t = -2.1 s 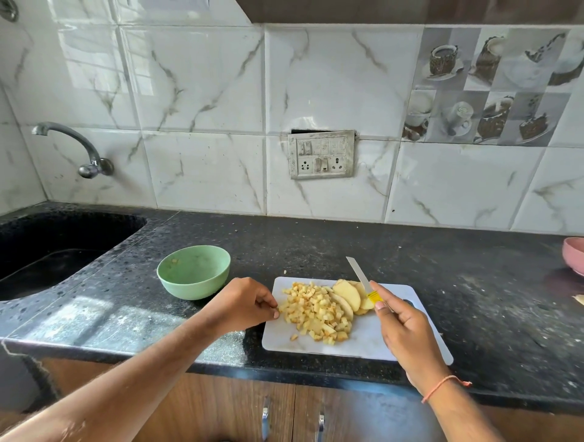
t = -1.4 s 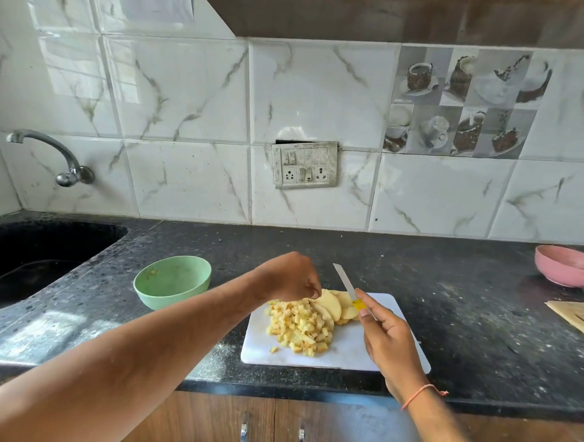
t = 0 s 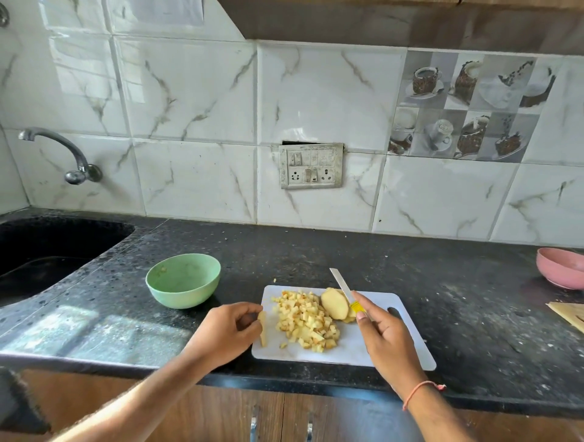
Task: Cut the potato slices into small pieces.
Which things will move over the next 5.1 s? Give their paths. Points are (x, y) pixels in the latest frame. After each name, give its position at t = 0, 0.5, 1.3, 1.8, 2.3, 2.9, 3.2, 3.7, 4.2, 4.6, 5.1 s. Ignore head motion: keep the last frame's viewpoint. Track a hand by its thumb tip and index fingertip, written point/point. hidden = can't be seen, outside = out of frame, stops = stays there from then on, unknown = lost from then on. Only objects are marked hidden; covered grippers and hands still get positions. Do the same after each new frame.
small knife with yellow handle: (352, 302) (281, 334) (266, 331) (264, 329) (273, 361) (289, 355) (281, 347) (283, 344) (275, 344) (273, 340) (282, 343)
left hand: (258, 322)/(266, 312) (258, 340)/(265, 327) (262, 337)/(260, 322) (263, 338)/(261, 322) (263, 336)/(260, 319) (258, 329)/(273, 323) (262, 331)/(270, 326) (263, 335)/(267, 328) (263, 332)/(268, 326) (263, 332)/(269, 325) (255, 334)/(266, 326)
right hand: (362, 314)/(355, 291) (292, 345)/(280, 315) (274, 341)/(270, 316) (277, 342)/(266, 316) (293, 379)/(280, 339) (303, 369)/(298, 328) (295, 359)/(291, 318) (295, 355)/(292, 313) (278, 371)/(279, 322) (277, 375)/(276, 324) (290, 373)/(286, 324)

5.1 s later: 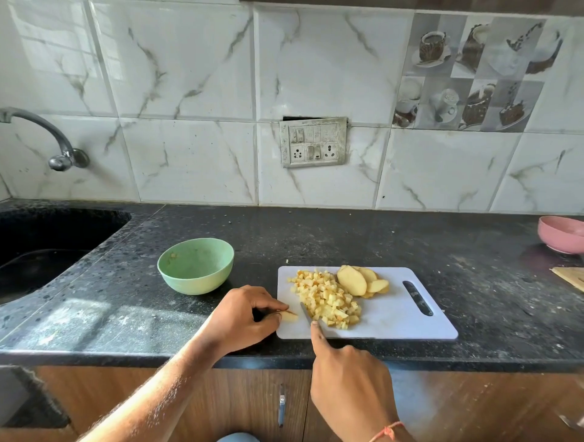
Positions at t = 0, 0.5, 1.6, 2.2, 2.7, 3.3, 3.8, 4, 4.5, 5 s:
small knife with yellow handle: (311, 322) (299, 315) (308, 328) (298, 317) (298, 326) (298, 319) (290, 323) (302, 331) (307, 321) (294, 320)
right hand: (323, 350)/(313, 303) (306, 336)/(302, 293) (322, 358)/(310, 308) (306, 341)/(300, 296) (306, 358)/(297, 307) (308, 348)/(299, 299) (302, 353)/(292, 304) (313, 361)/(302, 307) (314, 340)/(309, 296) (302, 343)/(298, 299)

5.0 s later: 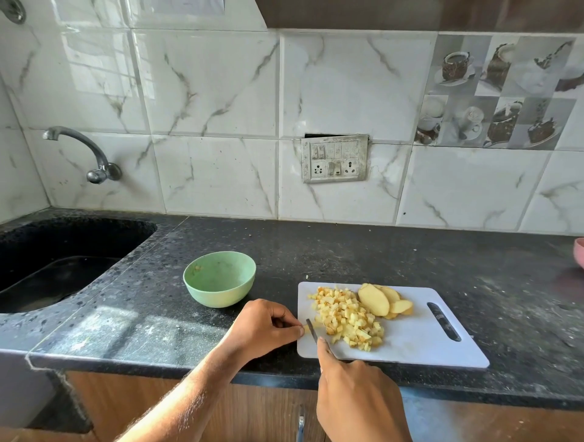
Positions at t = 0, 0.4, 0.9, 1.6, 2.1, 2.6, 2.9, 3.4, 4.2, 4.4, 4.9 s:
small knife with yellow handle: (317, 339) (310, 339) (326, 349) (314, 339) (314, 348) (387, 298) (408, 290) stops
pile of diced potato: (346, 316) (346, 316) (346, 316) (346, 316) (346, 316) (346, 316) (346, 316) (360, 319) (356, 322) (351, 320) (350, 316)
left hand: (302, 330)/(300, 329) (303, 331)/(300, 328) (305, 328)/(304, 327) (300, 329)/(298, 329) (302, 328)/(299, 329) (302, 327)/(299, 328) (310, 321)/(307, 322) (344, 331)/(352, 326) (346, 315)/(355, 312) (340, 287)/(355, 290) (328, 345)/(325, 263)
right hand: (324, 364)/(320, 317) (320, 382)/(312, 325) (336, 392)/(326, 333) (327, 378)/(321, 321) (327, 395)/(313, 336) (398, 318)/(386, 286) (417, 304)/(412, 280) stops

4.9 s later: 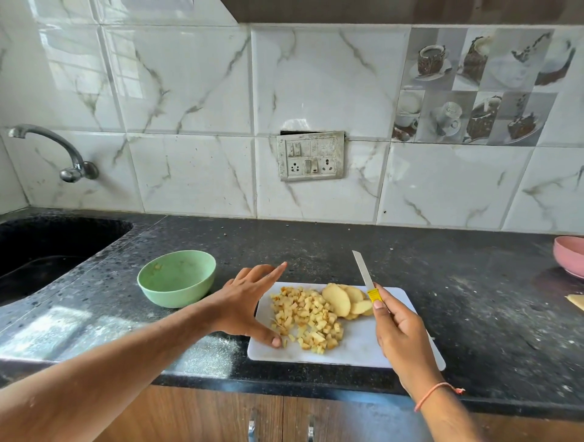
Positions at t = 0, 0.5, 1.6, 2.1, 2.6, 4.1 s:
small knife with yellow handle: (371, 289) (373, 289) (378, 286) (378, 286) (379, 286) (351, 302)
oval potato slice: (336, 300) (336, 300) (337, 296) (337, 298) (343, 274) (274, 271)
pile of diced potato: (306, 317) (318, 320) (309, 314) stops
left hand: (280, 347)/(285, 262) (329, 326)/(325, 257) (327, 286)/(339, 279) (327, 283)/(333, 279) (330, 267)/(328, 264) (269, 278)/(274, 268)
right hand: (377, 302)/(376, 281) (378, 302)/(375, 281) (383, 300)/(379, 281) (384, 301)/(379, 282) (385, 300)/(380, 282) (356, 321)/(349, 290)

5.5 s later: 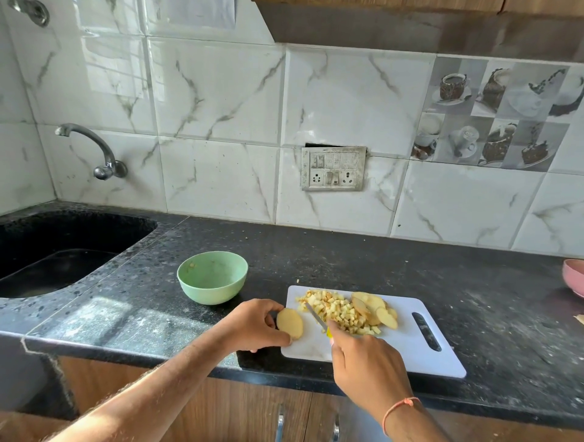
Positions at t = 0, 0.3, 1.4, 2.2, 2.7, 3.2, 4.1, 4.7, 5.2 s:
small knife with yellow handle: (326, 328) (326, 323) (308, 319) (324, 336) (303, 317) (316, 354) (296, 320) (317, 354) (295, 319)
left hand: (288, 341)/(290, 315) (293, 340)/(290, 313) (304, 335)/(293, 305) (298, 338)/(290, 307) (297, 339)/(292, 310) (298, 339)/(292, 309) (296, 338)/(287, 315) (297, 335)/(288, 316) (292, 331)/(284, 319)
right hand: (336, 332)/(328, 305) (334, 333)/(326, 303) (319, 333)/(308, 307) (334, 342)/(325, 307) (313, 333)/(302, 301) (336, 388)/(318, 334) (312, 340)/(299, 307) (331, 390)/(317, 333) (311, 341)/(297, 303)

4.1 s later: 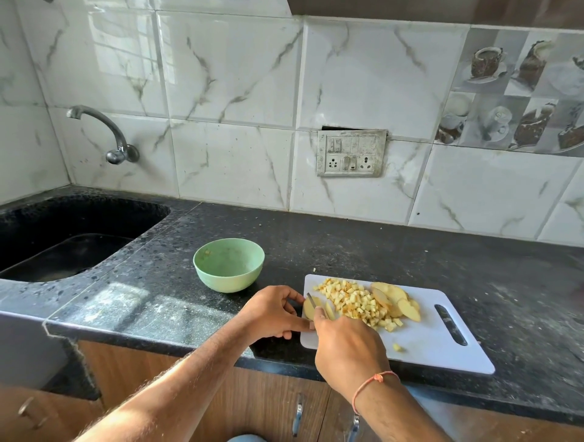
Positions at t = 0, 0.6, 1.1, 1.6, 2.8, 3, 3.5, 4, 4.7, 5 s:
small knife with yellow handle: (317, 311) (341, 347) (316, 310) (317, 321) (421, 304) stops
oval potato slice: (312, 308) (317, 312) (314, 309) (317, 310) (319, 314) stops
left hand: (316, 329)/(305, 305) (316, 326)/(306, 306) (311, 321)/(302, 309) (311, 322)/(302, 312) (349, 286)/(357, 276) (368, 268)/(364, 272) (339, 292)/(350, 279) (317, 316)/(348, 309) (319, 324)/(336, 309) (321, 328)/(329, 310)
right hand: (334, 332)/(319, 297) (356, 385)/(340, 325) (333, 333)/(318, 294) (343, 345)/(320, 307) (433, 317)/(425, 293) stops

